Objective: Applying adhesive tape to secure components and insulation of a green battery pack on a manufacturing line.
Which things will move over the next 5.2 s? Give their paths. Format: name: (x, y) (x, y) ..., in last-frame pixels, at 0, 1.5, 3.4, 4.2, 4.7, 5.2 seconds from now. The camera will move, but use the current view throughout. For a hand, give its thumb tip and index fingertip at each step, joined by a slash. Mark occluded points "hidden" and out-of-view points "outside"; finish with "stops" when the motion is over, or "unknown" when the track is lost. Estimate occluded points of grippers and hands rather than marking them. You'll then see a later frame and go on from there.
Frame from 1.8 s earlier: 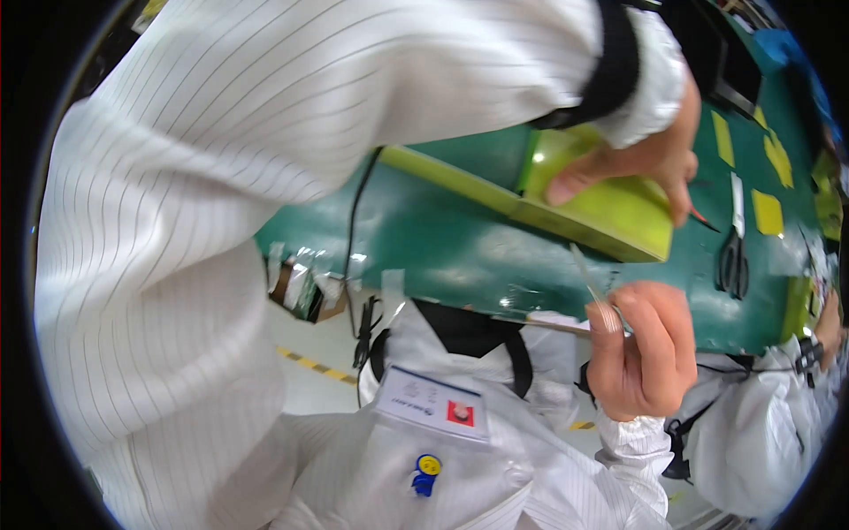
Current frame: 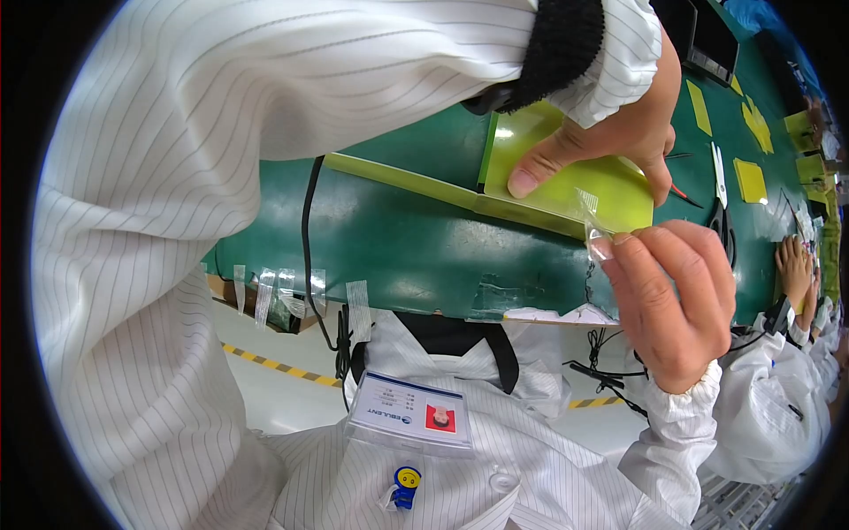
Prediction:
clear filament tape strip: (593, 225) (593, 232) (587, 212) (582, 209) stops
right hand: (611, 261)/(626, 234) (609, 276)/(621, 246) (584, 229)/(620, 195) (564, 255)/(600, 193) (565, 238)/(613, 184) (567, 228)/(606, 193)

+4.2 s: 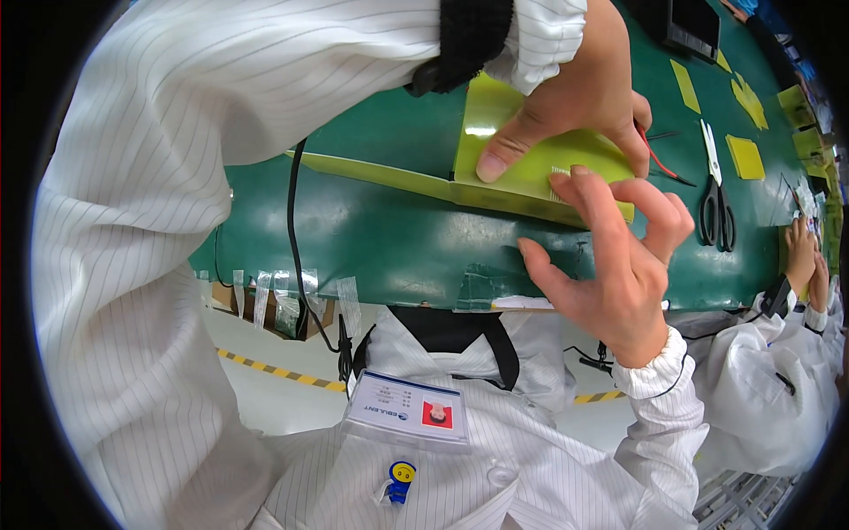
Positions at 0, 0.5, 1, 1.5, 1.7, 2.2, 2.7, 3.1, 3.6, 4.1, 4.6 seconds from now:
green battery pack with insulation panels: (541, 152) (542, 153) (551, 144) (550, 138) (554, 145) (559, 144) (529, 144) (529, 119) (542, 141) (542, 141) (550, 128)
left hand: (455, 178)/(620, 186) (473, 164)/(615, 167) (491, 149)/(660, 142) (445, 196)/(576, 46) (449, 201)/(568, 53) (461, 218)/(572, 54) (444, 208)/(542, 54) (367, 422)/(360, 229) (411, 396)/(420, 396) (508, 237)/(434, 168) (512, 220)/(459, 137)
right hand: (552, 240)/(577, 172) (552, 223)/(591, 162) (553, 213)/(585, 172) (578, 249)/(590, 157) (604, 234)/(638, 60) (608, 246)/(611, 80) (571, 221)/(572, 83) (582, 204)/(578, 74) (557, 184)/(557, 22) (658, 195)/(661, 187) (636, 196)/(622, 149)

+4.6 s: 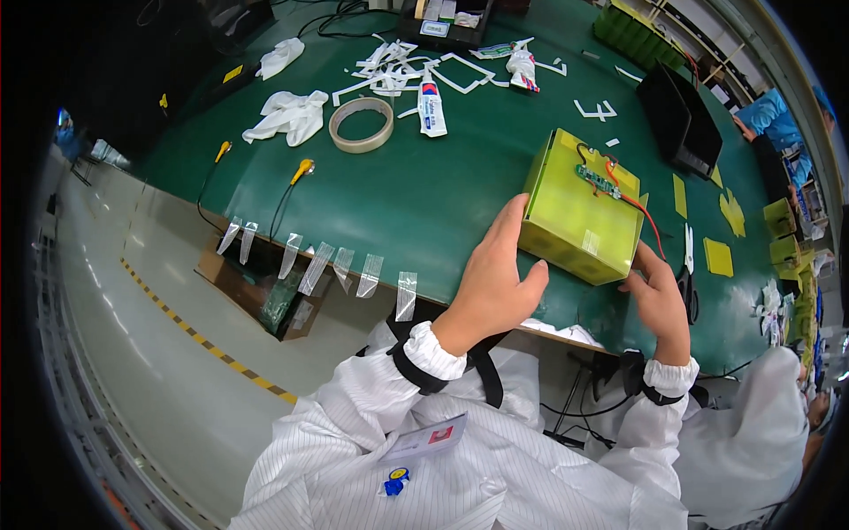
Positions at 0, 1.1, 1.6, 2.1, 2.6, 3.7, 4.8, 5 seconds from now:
left hand: (540, 265)/(517, 197) (552, 300)/(542, 249) (367, 315)/(383, 317) (361, 277)/(382, 280) (360, 277)/(370, 280) (352, 278)/(378, 275) (353, 282)/(373, 276) (355, 277)/(372, 280)
right hand: (625, 272)/(621, 237) (647, 304)/(647, 282) (407, 283)/(400, 269) (424, 337)/(413, 328) (410, 278)/(413, 268) (372, 236)/(398, 224) stops

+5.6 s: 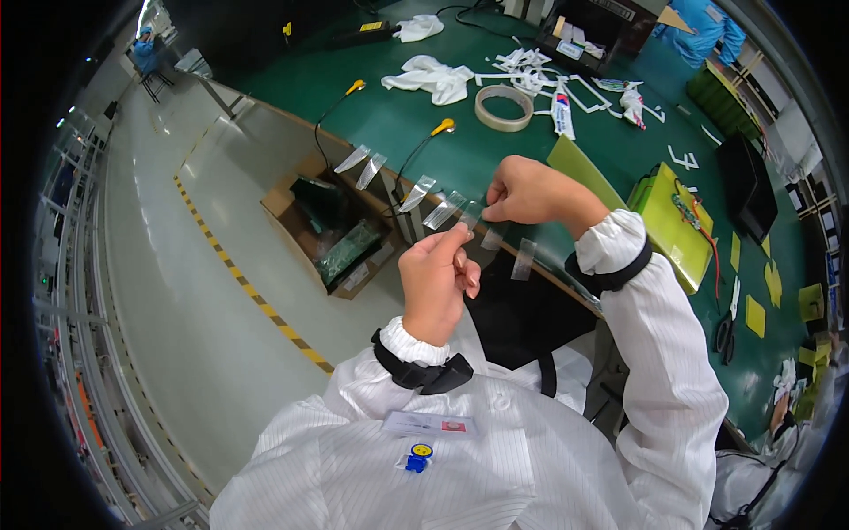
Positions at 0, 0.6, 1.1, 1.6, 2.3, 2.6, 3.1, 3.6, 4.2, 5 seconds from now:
green battery pack with insulation panels: (674, 225) (674, 225) (674, 225) (674, 225) (674, 225) (674, 225) (674, 225) (674, 225) (654, 225) (651, 234)
clear filament tape strip: (470, 216) (468, 213) (466, 213) (473, 215) (467, 207) (489, 46) (636, 317) (751, 333) (735, 225) (746, 265)
left hand: (461, 224)/(465, 238) (454, 215)/(455, 226) (440, 218)/(442, 224) (466, 225)/(469, 241) (447, 186)/(445, 192) (451, 71)/(457, 91) (573, 310)/(565, 318) (623, 235)/(604, 162) (682, 247)/(684, 232) (676, 246)/(688, 254)
right hand: (489, 215)/(499, 208) (480, 222)/(490, 204) (479, 227)/(482, 205) (484, 228)/(495, 210) (481, 223)/(481, 200) (485, 225)/(489, 202) (623, 338)/(635, 303) (735, 342)/(736, 332) (697, 233)/(724, 222) (701, 283)/(720, 276)

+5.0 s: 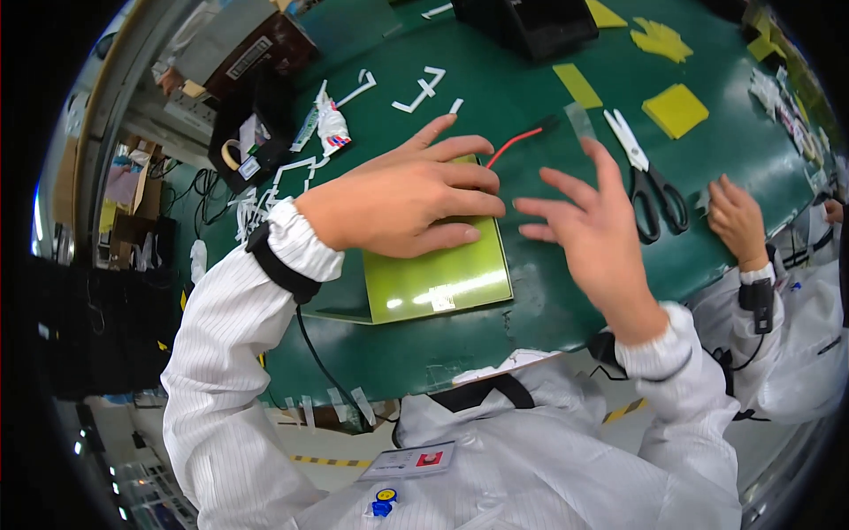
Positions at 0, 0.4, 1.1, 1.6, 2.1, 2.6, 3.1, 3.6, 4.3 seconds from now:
clear filament tape strip: (580, 125) (553, 204) (543, 212) (558, 236) (516, 246) (508, 243) (510, 241) (506, 241) (482, 241)
left hand: (466, 235)/(494, 213) (473, 254)/(492, 214) (473, 260)/(483, 222) (475, 260)/(483, 217) (474, 256)/(489, 215) (470, 236)/(490, 218) (465, 230)/(492, 218) (474, 246)/(487, 213) (468, 246)/(482, 202)
right hand: (548, 213)/(576, 152) (498, 286)/(554, 223) (495, 300)/(552, 225) (591, 219)/(571, 222) (530, 236)/(532, 239) (513, 239)/(525, 241) (510, 239)/(526, 242) (509, 230)/(514, 244) (499, 226)/(500, 264)

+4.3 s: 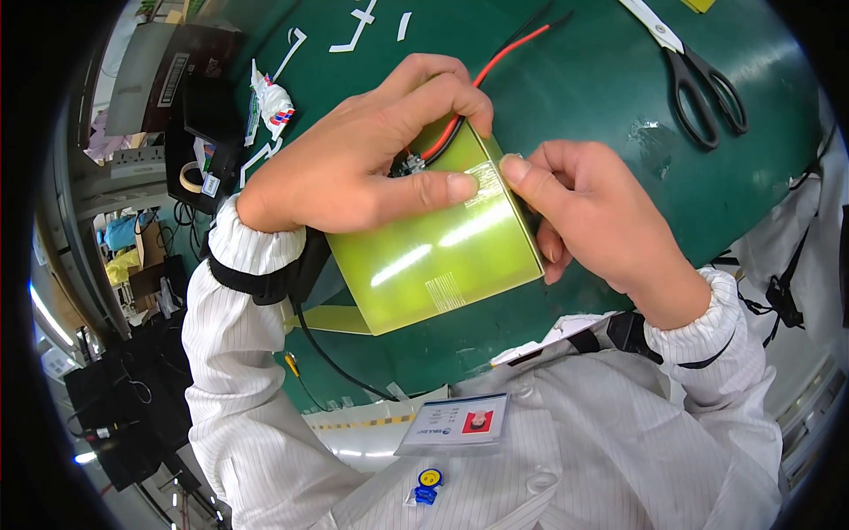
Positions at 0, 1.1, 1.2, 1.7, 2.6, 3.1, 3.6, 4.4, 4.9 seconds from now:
green battery pack with insulation panels: (431, 225) (426, 220) (425, 219) (428, 214) (411, 232) (411, 232) (411, 232) (438, 171) (443, 180)
clear filament tape strip: (486, 182) (480, 173) (479, 174) (482, 158) hidden hidden hidden hidden hidden
clear filament tape strip: hidden hidden hidden hidden (372, 412) (370, 379) (365, 364) (289, 125) (307, 143)
left hand: (465, 199)/(470, 130) (457, 183)/(471, 126) (457, 182)/(471, 126) (473, 159)/(499, 94) (426, 464)/(424, 454) (383, 424)/(364, 410) (393, 392)/(367, 371) (390, 257)/(363, 233) (410, 271)/(369, 233)
right hand: (502, 158)/(518, 206) (490, 260)/(512, 166) (481, 275)/(506, 170) (500, 201)/(528, 144) (417, 405)/(402, 398) (368, 367)/(377, 349) (358, 349)/(370, 334) (266, 103)/(330, 81) (288, 112)/(349, 94)

